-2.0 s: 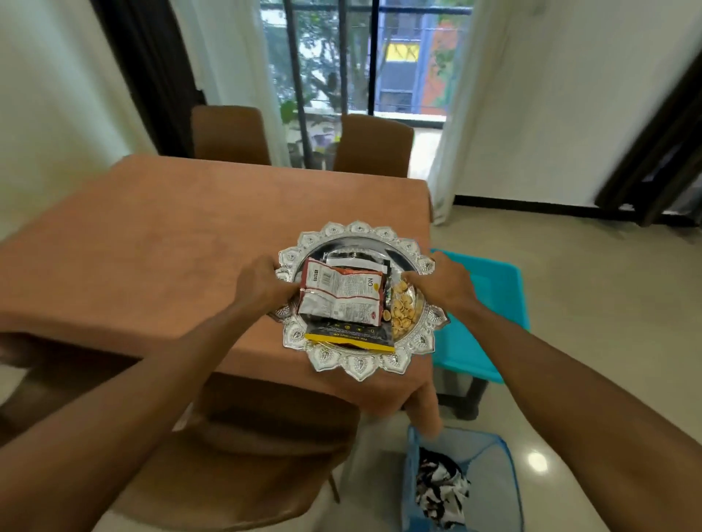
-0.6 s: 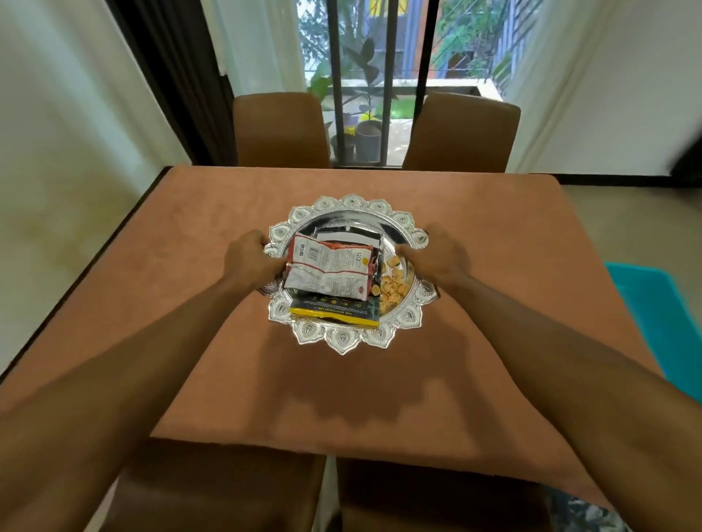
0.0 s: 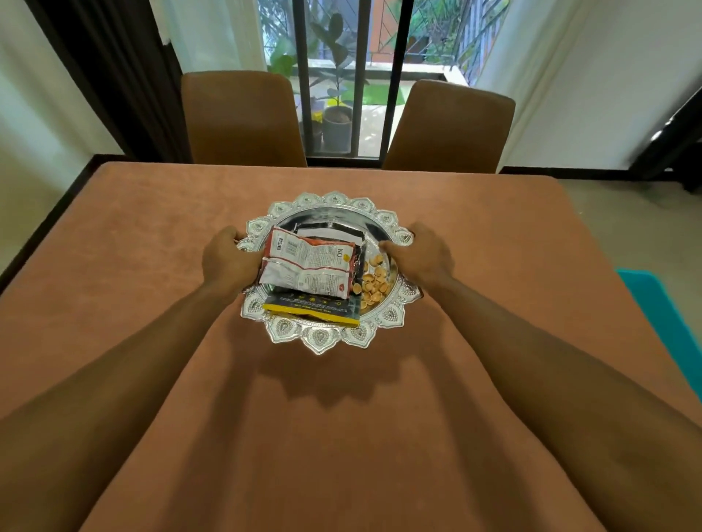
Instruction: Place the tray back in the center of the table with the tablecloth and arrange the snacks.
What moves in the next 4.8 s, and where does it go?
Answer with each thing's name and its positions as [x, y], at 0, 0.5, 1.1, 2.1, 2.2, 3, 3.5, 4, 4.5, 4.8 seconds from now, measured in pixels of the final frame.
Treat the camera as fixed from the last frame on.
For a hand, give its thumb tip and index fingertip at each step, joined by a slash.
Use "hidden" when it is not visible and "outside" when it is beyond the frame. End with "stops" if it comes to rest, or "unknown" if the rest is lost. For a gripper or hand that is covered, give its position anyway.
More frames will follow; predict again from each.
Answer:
white and red snack packet: [309, 264] [312, 264] [326, 269] [302, 228] [293, 222] [277, 212] [210, 210] [220, 193] [203, 199] [210, 196]
black and yellow almond packet: [314, 303] [314, 302] [340, 300] [351, 247] [353, 240] [299, 199] [252, 237] [253, 225] stops
handful of loose tan snack pieces: [374, 282] [370, 323] [370, 323] [370, 323] [370, 323] [370, 323] [370, 323] [370, 323] [370, 323] [357, 325]
left hand: [266, 247]/[252, 246] [261, 246]/[246, 226] [345, 306]/[329, 246] [295, 246]/[302, 225] [285, 242]/[295, 220] [304, 246]/[299, 218] [236, 258]/[244, 231] [232, 240]/[242, 209] [222, 244]/[230, 212] [226, 240]/[234, 209]
right hand: [380, 238]/[403, 233] [382, 243]/[393, 225] [370, 281]/[373, 289] [380, 211]/[375, 217] [383, 200]/[377, 206] [307, 186]/[304, 193] [290, 244]/[284, 247] [294, 277]/[288, 269] [293, 273]/[285, 269] [328, 290]/[330, 290]

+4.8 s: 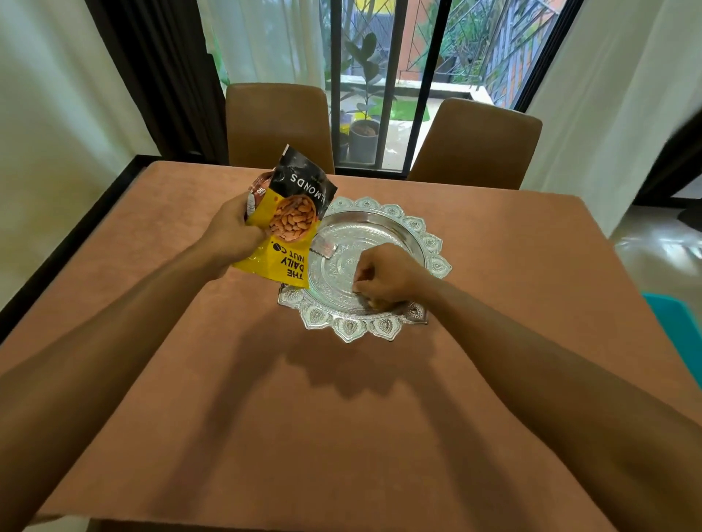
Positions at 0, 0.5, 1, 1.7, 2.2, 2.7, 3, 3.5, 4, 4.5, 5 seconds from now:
white and red snack packet: [259, 192] [370, 216] [379, 240] [372, 241] [374, 242] [368, 249] [366, 245] stops
black and yellow almond packet: [291, 218] [361, 232] [387, 259] [367, 270] [371, 271] [388, 269] [387, 266] [397, 296] [397, 296] [397, 296] [369, 285]
handful of loose tan snack pieces: [404, 298] [382, 300] [400, 301] hidden hidden hidden hidden hidden hidden [329, 424] hidden
left hand: [270, 232]/[280, 204] [344, 230]/[365, 203] [363, 258]/[363, 239] [346, 253]/[357, 241] [348, 259]/[358, 243] [346, 265]/[352, 238] [348, 273]/[357, 230] [337, 246]/[342, 224] [284, 288]/[304, 294] [319, 286]/[326, 281] [337, 238]/[314, 276]
right hand: [357, 285]/[359, 285] [378, 293]/[373, 294] [386, 283]/[385, 288] [352, 302]/[355, 301] [340, 296]/[357, 311] [338, 296]/[355, 312] [331, 303]/[351, 313] [342, 284]/[360, 301] [278, 284]/[301, 303] [306, 288]/[311, 295] [392, 294]/[389, 258]

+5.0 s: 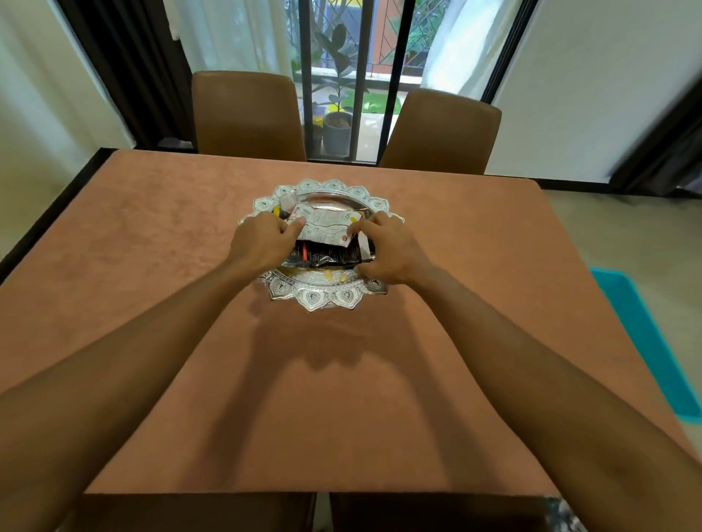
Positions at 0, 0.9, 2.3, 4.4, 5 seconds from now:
black and yellow almond packet: [326, 251] [319, 245] [290, 246] stops
left hand: [300, 215]/[278, 251] [314, 247]/[285, 257] [304, 240]/[283, 249] unknown
right hand: [356, 268]/[352, 235] [358, 238]/[365, 242] [326, 279]/[342, 293] unknown

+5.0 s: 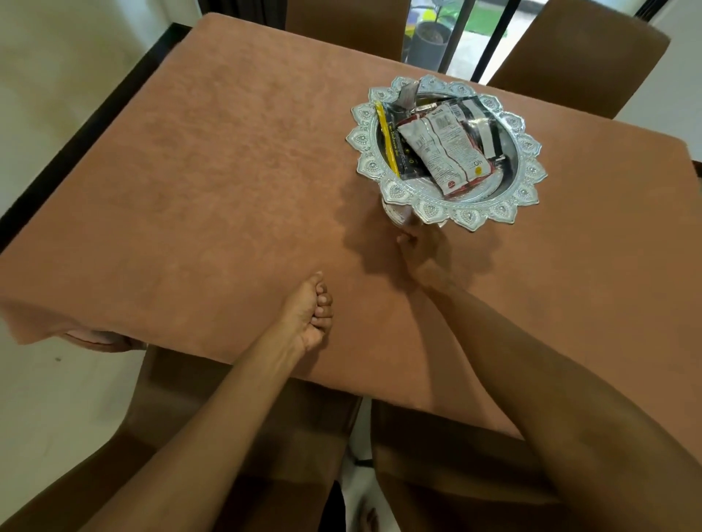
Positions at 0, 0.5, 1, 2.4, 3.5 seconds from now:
handful of loose tan snack pieces: hidden [277, 341] [261, 413] hidden hidden
right hand: [403, 234]/[400, 229] [416, 272]/[411, 271] [413, 323]/[415, 321] outside [156, 209]/[158, 211]

